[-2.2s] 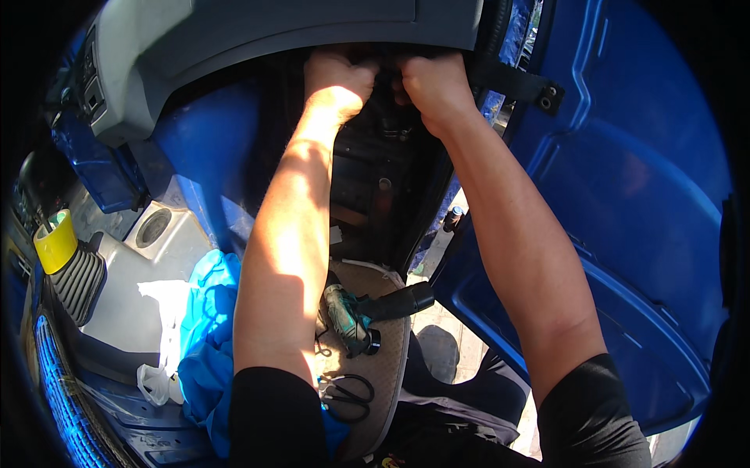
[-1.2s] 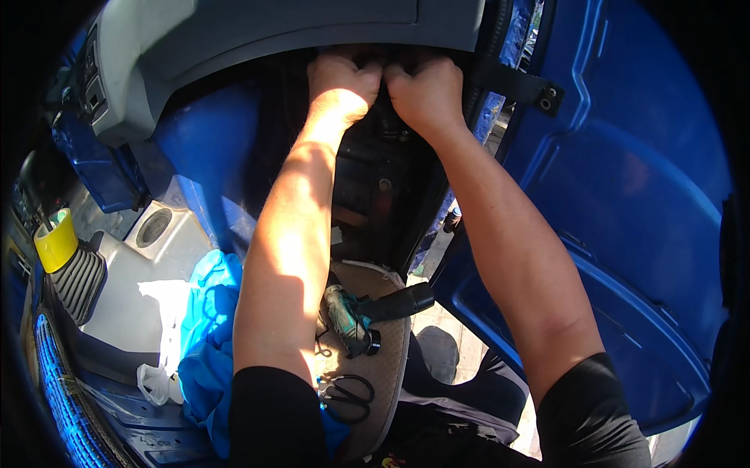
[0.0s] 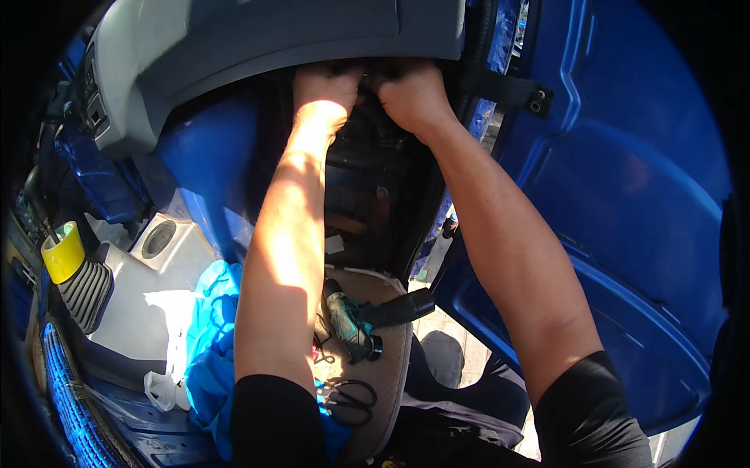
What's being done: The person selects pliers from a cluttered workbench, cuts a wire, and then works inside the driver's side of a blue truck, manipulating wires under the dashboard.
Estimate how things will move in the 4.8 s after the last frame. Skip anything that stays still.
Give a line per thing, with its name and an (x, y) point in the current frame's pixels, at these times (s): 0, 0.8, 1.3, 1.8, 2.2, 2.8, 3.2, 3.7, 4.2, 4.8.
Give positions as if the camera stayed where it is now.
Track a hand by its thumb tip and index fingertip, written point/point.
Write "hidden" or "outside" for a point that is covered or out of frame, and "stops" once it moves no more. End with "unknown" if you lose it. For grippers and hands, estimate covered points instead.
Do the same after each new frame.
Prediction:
bundle of thin dark wires: (367, 77) (365, 78) (354, 80) (343, 96) (344, 101) (346, 101) (345, 105) hidden hidden hidden
left hand: (363, 63)/(360, 58) (356, 75)/(358, 60) (345, 79)/(344, 71) (334, 88)/(335, 83) (338, 89)/(339, 82) (345, 94)/(346, 84) (346, 94)/(339, 75) (352, 94)/(347, 82) (353, 81)/(353, 78) (356, 75)/(350, 74)
right hand: (370, 77)/(371, 72) (369, 79)/(370, 71) (387, 114)/(387, 100) (364, 111)/(357, 104) (356, 106)/(350, 99) (349, 105)/(347, 102) (339, 190)/(343, 184) (360, 312)/(362, 307) (365, 307)/(366, 301) (365, 305)/(366, 302)

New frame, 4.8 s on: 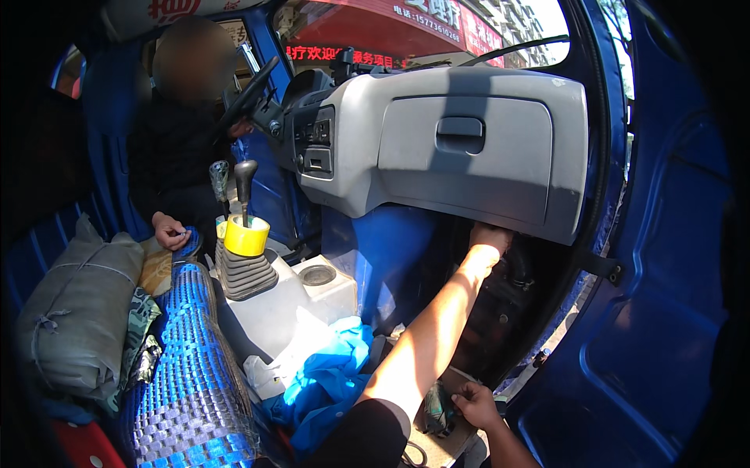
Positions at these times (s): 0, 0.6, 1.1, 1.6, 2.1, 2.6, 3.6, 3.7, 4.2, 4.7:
left hand: (510, 223)/(506, 219) (501, 236)/(503, 226) (498, 236)/(502, 225) (503, 240)/(503, 226) (500, 236)/(504, 229) (497, 236)/(503, 228) (493, 232)/(498, 229) (494, 233)/(499, 230) (497, 238)/(500, 227) (498, 238)/(503, 226)
right hand: (452, 398)/(453, 396) (456, 372)/(455, 373) (508, 257)/(506, 262) (515, 247)/(510, 248) (507, 248)/(504, 250) (509, 241)/(504, 243) stops

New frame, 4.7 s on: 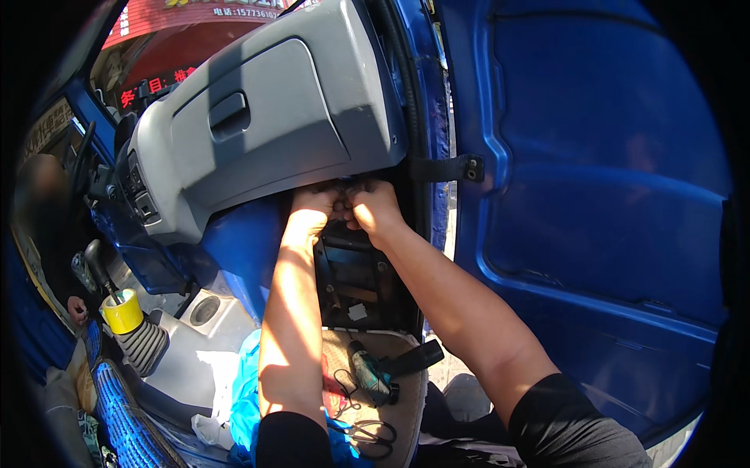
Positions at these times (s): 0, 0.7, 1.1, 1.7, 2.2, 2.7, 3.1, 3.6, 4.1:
left hand: (338, 192)/(340, 178) (338, 192)/(341, 184) (336, 189)/(337, 187) (336, 190)/(338, 193) (340, 191)/(341, 186) (339, 193)/(344, 184) (341, 195)/(348, 185) (346, 191)/(351, 181) (345, 190)/(349, 179)

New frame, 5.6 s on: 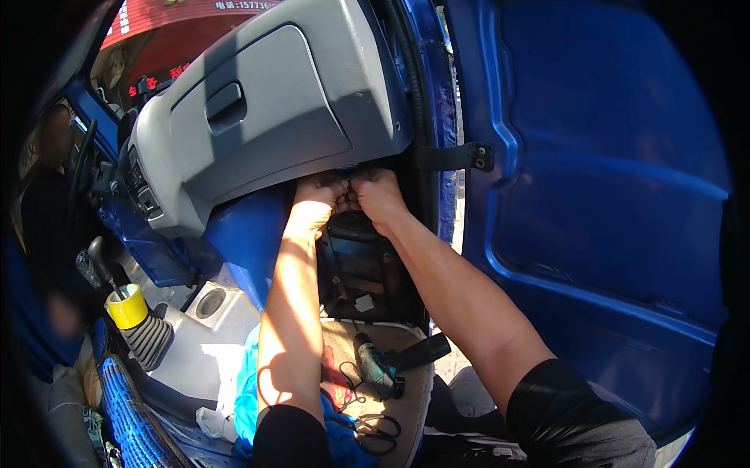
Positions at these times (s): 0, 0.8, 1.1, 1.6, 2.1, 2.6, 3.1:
left hand: (348, 180)/(345, 175) (345, 180)/(347, 178) (348, 177)/(350, 176) (348, 177)/(347, 159) (349, 174)/(348, 154) (357, 169)/(354, 148) (360, 175)/(358, 156)
right hand: (351, 180)/(346, 185) (349, 195)/(351, 189) (357, 188)/(357, 187) (357, 176)/(356, 172) (356, 163)/(353, 170) (360, 161)/(359, 159) (366, 187)/(365, 185)

